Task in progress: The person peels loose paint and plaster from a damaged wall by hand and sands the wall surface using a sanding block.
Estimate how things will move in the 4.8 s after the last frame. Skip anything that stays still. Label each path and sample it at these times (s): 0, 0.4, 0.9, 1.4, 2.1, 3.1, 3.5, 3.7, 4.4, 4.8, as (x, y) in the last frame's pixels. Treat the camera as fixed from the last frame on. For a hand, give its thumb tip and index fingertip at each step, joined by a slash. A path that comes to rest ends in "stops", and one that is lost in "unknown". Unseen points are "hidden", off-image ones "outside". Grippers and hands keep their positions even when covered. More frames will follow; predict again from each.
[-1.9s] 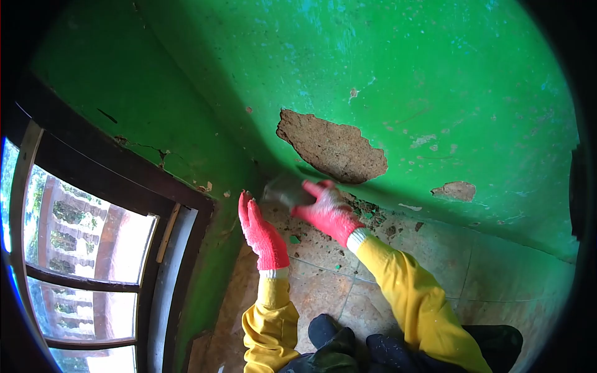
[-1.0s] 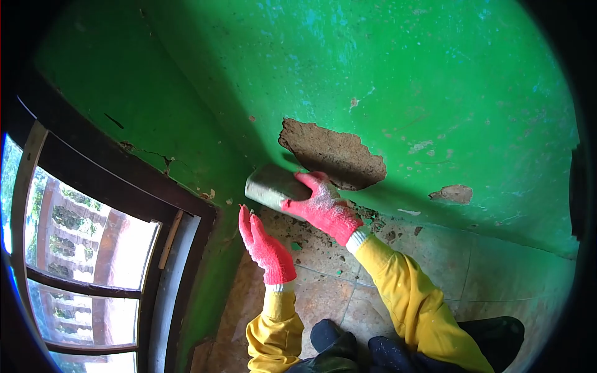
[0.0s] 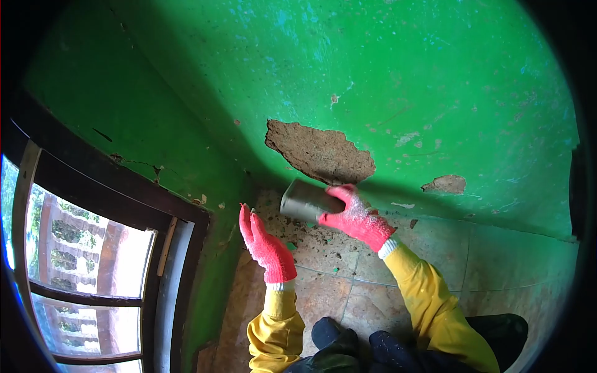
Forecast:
sanding block: (312, 202) (330, 200) (323, 201) (309, 210) (299, 208) (320, 214) (342, 210) (353, 206) (403, 206) (445, 212)
left hand: (252, 218)/(242, 205) (263, 213)/(255, 201) (270, 210)/(265, 198) (271, 211)/(267, 199) (271, 211)/(268, 199) (269, 214)/(258, 203) (281, 209)/(273, 198) (290, 201)/(285, 191) (322, 189)/(315, 175) (390, 197)/(388, 179)
right hand: (319, 220)/(330, 190) (333, 220)/(347, 191) (326, 223)/(338, 195) (317, 218)/(331, 198) (308, 218)/(321, 192) (326, 233)/(338, 206) (346, 228)/(359, 203) (354, 224)/(367, 200) (405, 228)/(417, 198) (443, 236)/(457, 208)

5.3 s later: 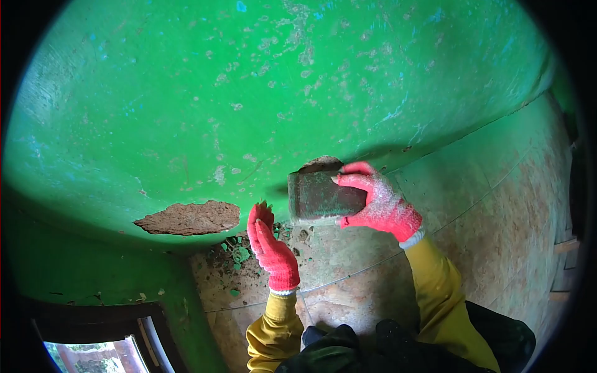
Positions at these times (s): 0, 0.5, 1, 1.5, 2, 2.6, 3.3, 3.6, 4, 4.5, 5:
sanding block: (325, 198) (322, 201) (352, 217) (350, 187) (324, 206) (299, 167) (268, 61) outside hidden hidden hidden
left hand: (257, 225)/(256, 207) (254, 230)/(253, 211) (294, 203)/(291, 186) (286, 219)/(284, 205) (264, 232)/(261, 218) (252, 241)/(243, 222) (297, 119)/(258, 99) outside/(163, 15) unknown
right hand: (339, 228)/(336, 184) (338, 224)/(332, 190) (366, 243)/(362, 208) (363, 223)/(357, 186) (334, 239)/(332, 197) (317, 182)/(294, 176) (351, 134)/outside unknown

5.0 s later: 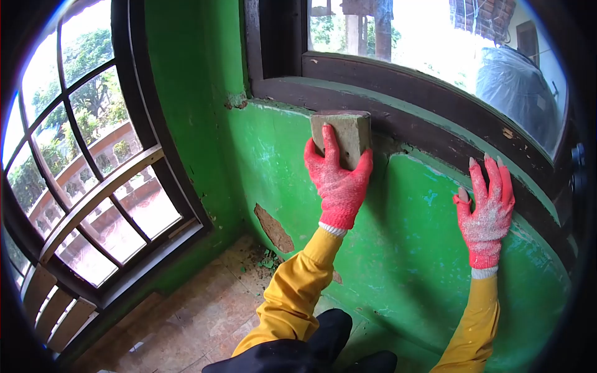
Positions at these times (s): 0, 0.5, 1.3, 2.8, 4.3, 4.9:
sanding block: (341, 140) (328, 155) hidden (321, 167) (248, 180) (248, 112)
left hand: (361, 154)/(312, 131) (339, 159)/(300, 137) (348, 169)/(305, 144) (336, 180)/(298, 151) (244, 168)/(231, 177) (262, 117)/(232, 104)
right hand: (466, 191)/(474, 161) (459, 199)/(478, 170) (362, 108)/(350, 87) (538, 203)/(552, 167) (385, 162)/(376, 132) (382, 164)/(374, 130)

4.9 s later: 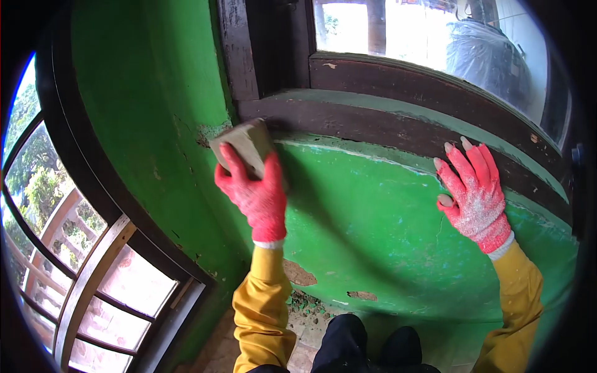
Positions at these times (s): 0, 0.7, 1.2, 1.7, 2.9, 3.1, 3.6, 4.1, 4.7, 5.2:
sanding block: (246, 153) (265, 183) (289, 166) (322, 168) (213, 182) (338, 175) (410, 208) (382, 204) (288, 199) (295, 204)
left hand: (269, 157)/(219, 145) (283, 178)/(232, 183) (313, 169)/(256, 157) (346, 186)/(305, 150) (207, 171)/(188, 180) (357, 200)/(329, 162) (411, 231)/(418, 201) (394, 223)/(369, 194) (322, 189)/(264, 196) (322, 195)/(268, 204)
right hand: (445, 198)/(440, 162) (515, 201)/(531, 172) (504, 206)/(513, 174) (506, 206)/(514, 176) (506, 207)/(511, 179) (506, 208)/(510, 179) (506, 208)/(508, 179) (505, 206)/(508, 177) (504, 202)/(509, 176) (506, 201)/(509, 177)

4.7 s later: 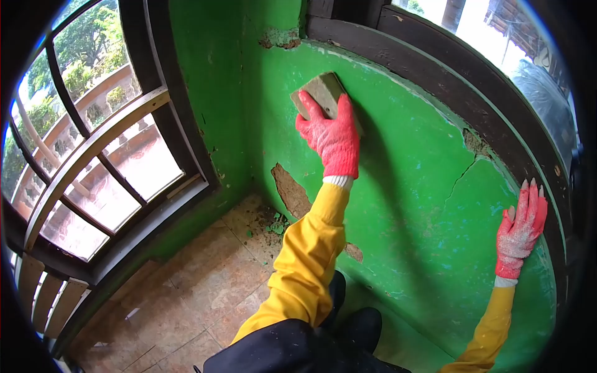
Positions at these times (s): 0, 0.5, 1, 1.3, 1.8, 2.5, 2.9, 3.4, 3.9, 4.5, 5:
sanding block: (326, 104) (330, 113) (356, 137) (347, 176) (344, 190) (382, 140) (437, 182) (368, 215) (338, 199) (342, 177) (335, 196)
left hand: (359, 106)/(305, 94) (356, 115)/(306, 103) (379, 153)/(339, 124) (352, 168)/(314, 172) (346, 181)/(314, 184) (385, 166)/(384, 131) (423, 199)/(447, 187) (365, 229)/(369, 210) (349, 218)/(331, 195) (349, 171)/(314, 164) (338, 194)/(308, 187)
right hand: (514, 206)/(526, 181) (516, 206)/(526, 181) (517, 208)/(527, 182) (514, 209)/(528, 184) (514, 211)/(528, 184) (513, 212)/(529, 186) (515, 213)/(533, 185) (520, 214)/(534, 185) (523, 215)/(535, 188) (519, 213)/(534, 189) (519, 217)/(533, 195)

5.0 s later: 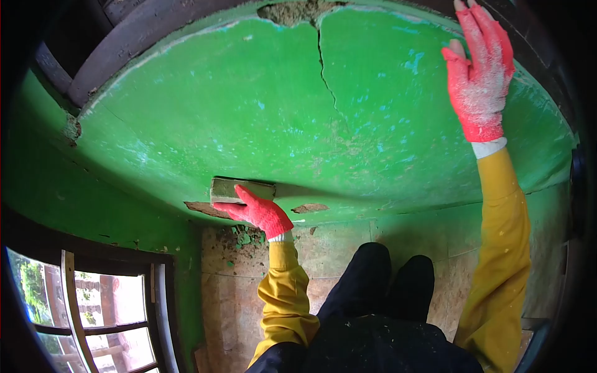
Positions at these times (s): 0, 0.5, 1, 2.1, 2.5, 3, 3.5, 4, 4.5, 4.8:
sanding block: (241, 191) (246, 200) (222, 168) (347, 110) (260, 25) (251, 108) (228, 143) (217, 156) (221, 128) (142, 102)
left hand: (239, 189)/(212, 206) (238, 195)/(226, 210) (223, 156)/(181, 180) (147, 56)/(127, 37) (64, 135)/(58, 116) (280, 136)/(216, 125) (275, 139)/(195, 141) (255, 143)/(181, 145) (252, 131)/(183, 121) (147, 82)/(92, 112)
right hand: (458, 48)/(458, 7) (468, 53)/(464, 12) (453, 47)/(467, 7) (343, 138)/(368, 98) (269, 93)/(218, 18) (300, 143)/(273, 59) (436, 13)/outside (434, 15)/outside (430, 17)/outside (420, 13)/outside

